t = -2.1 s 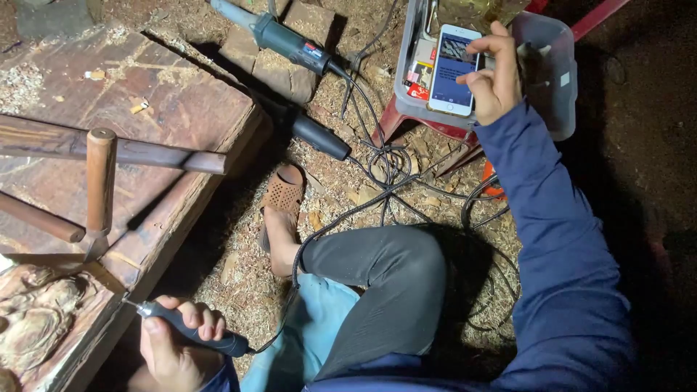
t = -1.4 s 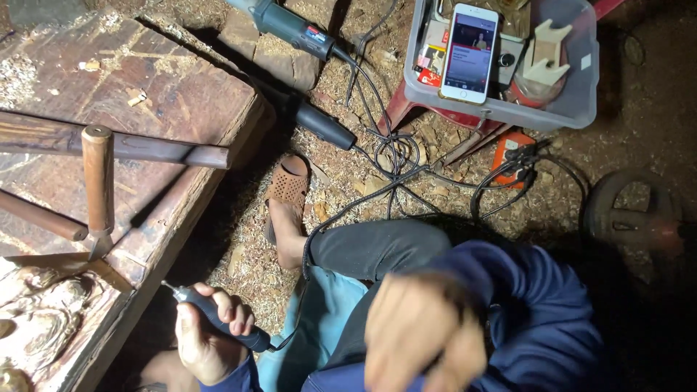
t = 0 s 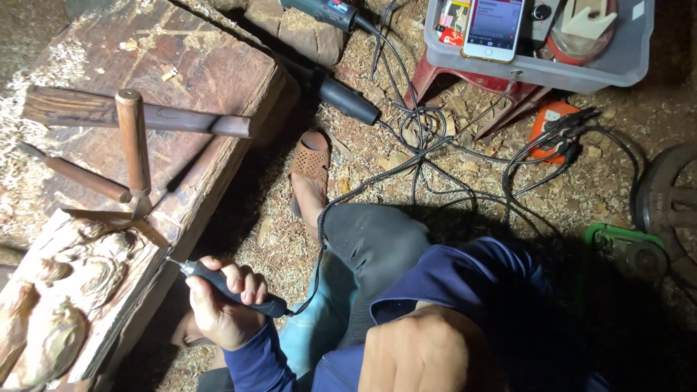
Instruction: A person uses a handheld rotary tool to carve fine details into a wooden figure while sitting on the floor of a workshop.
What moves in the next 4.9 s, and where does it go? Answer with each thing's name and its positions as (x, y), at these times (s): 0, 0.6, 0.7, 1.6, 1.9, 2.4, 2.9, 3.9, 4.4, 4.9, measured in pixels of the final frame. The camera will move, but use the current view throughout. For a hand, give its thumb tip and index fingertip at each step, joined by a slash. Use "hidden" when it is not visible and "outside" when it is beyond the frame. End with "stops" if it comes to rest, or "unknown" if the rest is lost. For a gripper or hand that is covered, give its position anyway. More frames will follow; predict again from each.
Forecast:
dark blue pen-style rotary carving tool: (232, 286) (199, 305) (196, 312) (226, 297) (233, 293) (245, 255) (233, 269) (220, 263) (233, 254) (226, 258)
left hand: (188, 278)/(214, 264) (138, 310)/(157, 288) (137, 322)/(153, 298) (177, 308)/(188, 284) (187, 297)/(199, 292) (202, 263)/(206, 250) (197, 264)/(204, 253) (189, 261)/(193, 250) (200, 255)/(206, 243) (196, 260)/(200, 250)
right hand: (378, 370)/(353, 370) outside outside (258, 321)/(251, 259) (228, 318)/(212, 288) (230, 270)/(210, 250) (211, 286)/(198, 264) (206, 278)/(194, 256) (219, 271)/(205, 249) (213, 270)/(202, 251)

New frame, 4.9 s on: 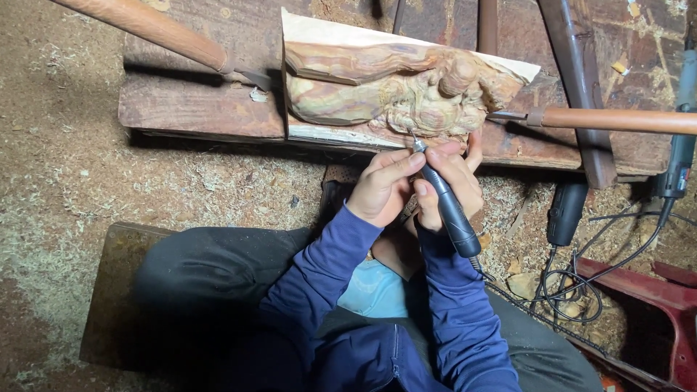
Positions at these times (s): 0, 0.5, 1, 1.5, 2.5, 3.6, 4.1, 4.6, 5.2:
right hand: (419, 181)/(427, 152) (404, 184)/(418, 153) (406, 184)/(419, 151) (403, 184)/(415, 153) (414, 187)/(423, 160) stops

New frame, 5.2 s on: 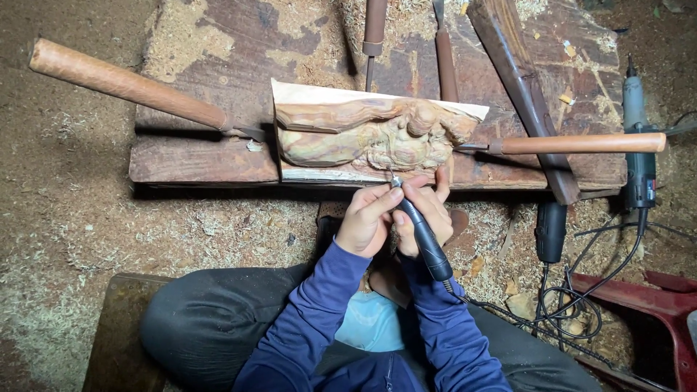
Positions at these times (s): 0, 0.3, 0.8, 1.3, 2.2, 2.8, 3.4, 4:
dark blue pen-style rotary carving tool: (423, 230) (420, 230) (422, 232) (413, 229) (417, 231) (410, 230) (405, 229) (412, 232)
left hand: (403, 189)/(416, 188) (401, 187)/(414, 187) (402, 189)/(415, 190) (392, 183)/(407, 188) (395, 186)/(408, 192) (390, 183)/(403, 189) (389, 180)/(401, 187) (390, 189)/(401, 194)
right hand: (396, 213)/(403, 185) (390, 213)/(400, 188) (395, 214)/(402, 188) (384, 214)/(393, 185) (389, 214)/(396, 188) (381, 214)/(390, 185) (374, 213)/(385, 184) (383, 215)/(389, 190)

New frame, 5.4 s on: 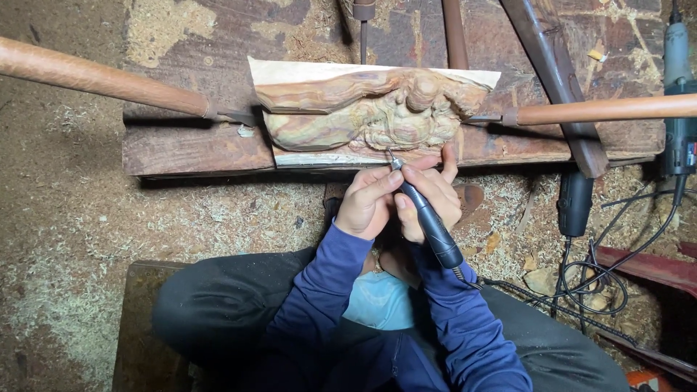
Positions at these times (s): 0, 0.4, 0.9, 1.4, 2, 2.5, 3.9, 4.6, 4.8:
left hand: (402, 171)/(414, 174) (414, 168)/(426, 169) (414, 172)/(428, 170) (410, 173)/(422, 174) (407, 164)/(422, 170) (408, 171)/(423, 174) (393, 167)/(407, 175) (403, 168)/(416, 176) (412, 168)/(427, 176)
right hand: (397, 196)/(403, 169) (405, 196)/(411, 169) (403, 196)/(412, 170) (402, 197)/(411, 169) (398, 197)/(406, 168) (400, 197)/(409, 169) (384, 199)/(392, 168) (391, 199)/(397, 169) (404, 198)/(411, 172)

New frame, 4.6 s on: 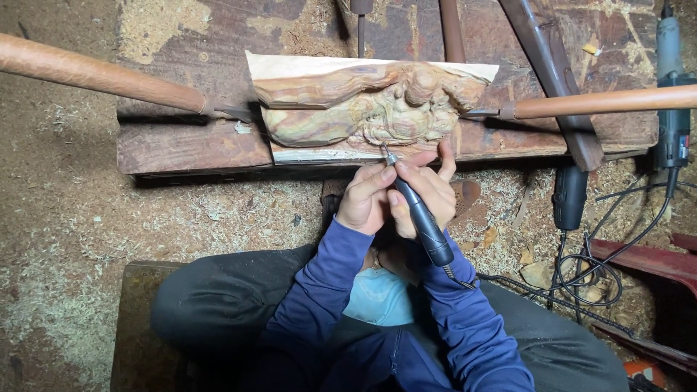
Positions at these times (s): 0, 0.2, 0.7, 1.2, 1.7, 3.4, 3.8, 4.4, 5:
dark blue pen-style rotary carving tool: (420, 212) (431, 213) (440, 211) (439, 210) (446, 210) (410, 151) (432, 176) (465, 215) (455, 188)
left hand: (400, 162)/(414, 170) (410, 162)/(425, 170) (423, 162)/(439, 160) (416, 162)/(433, 163) (426, 161)/(442, 162) unknown
right hand: (390, 194)/(396, 164) (403, 193)/(410, 166) (409, 191)/(416, 164) (406, 189)/(414, 161) (414, 188)/(419, 161) (401, 126)/(446, 99) (427, 147)/(440, 131) (444, 201)/(438, 171) (424, 179)/(425, 151)

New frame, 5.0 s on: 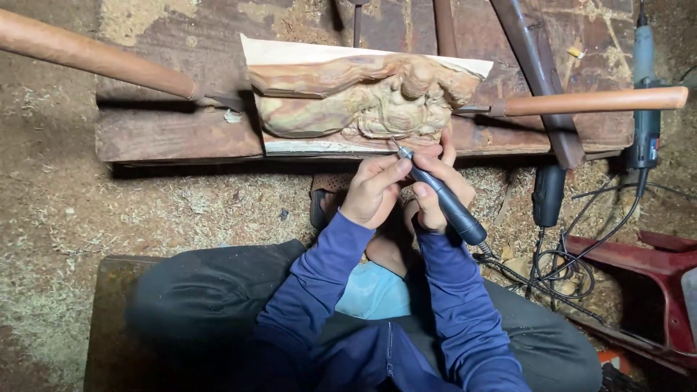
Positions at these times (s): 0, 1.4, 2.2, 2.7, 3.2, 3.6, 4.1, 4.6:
dark blue pen-style rotary carving tool: (444, 197) (436, 202) (427, 203) (430, 203) (438, 204) (441, 204) (447, 204) (451, 203)
left hand: (414, 156)/(423, 162) (405, 161)/(424, 160) (394, 163)/(416, 158) (395, 162)/(430, 147) (404, 166)/(428, 160) (409, 166)/(433, 162) (416, 160)/(434, 164) (423, 159)/(440, 159)
right hand: (415, 187)/(416, 160) (407, 188)/(410, 164) (394, 188)/(398, 162) (396, 188)/(399, 161) (410, 189)/(412, 164) (413, 189)/(416, 165) (417, 189)/(420, 165) (424, 188)/(427, 165)

